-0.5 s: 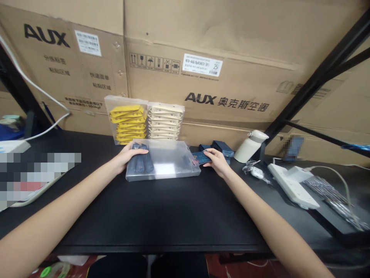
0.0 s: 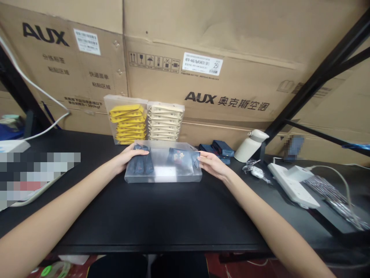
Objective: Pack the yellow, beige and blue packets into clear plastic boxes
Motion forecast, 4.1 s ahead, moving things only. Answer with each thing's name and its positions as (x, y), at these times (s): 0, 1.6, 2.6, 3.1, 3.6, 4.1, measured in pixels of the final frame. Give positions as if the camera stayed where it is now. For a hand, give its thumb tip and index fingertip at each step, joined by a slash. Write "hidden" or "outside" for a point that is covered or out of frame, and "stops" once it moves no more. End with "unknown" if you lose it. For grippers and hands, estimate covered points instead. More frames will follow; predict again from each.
clear plastic box: (163, 162) (181, 184) (181, 184) (175, 195) stops
dark blue packet: (183, 159) (173, 174) (164, 179) (157, 183) (157, 184) (163, 184)
left hand: (150, 152)/(147, 146) (166, 167)/(163, 156) (166, 164)/(164, 157) (164, 163)/(163, 156) (164, 168)/(163, 157) (164, 169)/(163, 158)
right hand: (197, 158)/(191, 154) (178, 194)/(179, 188) (177, 199)/(171, 184) (174, 209)/(165, 184) (174, 205)/(166, 184) (175, 198)/(168, 186)

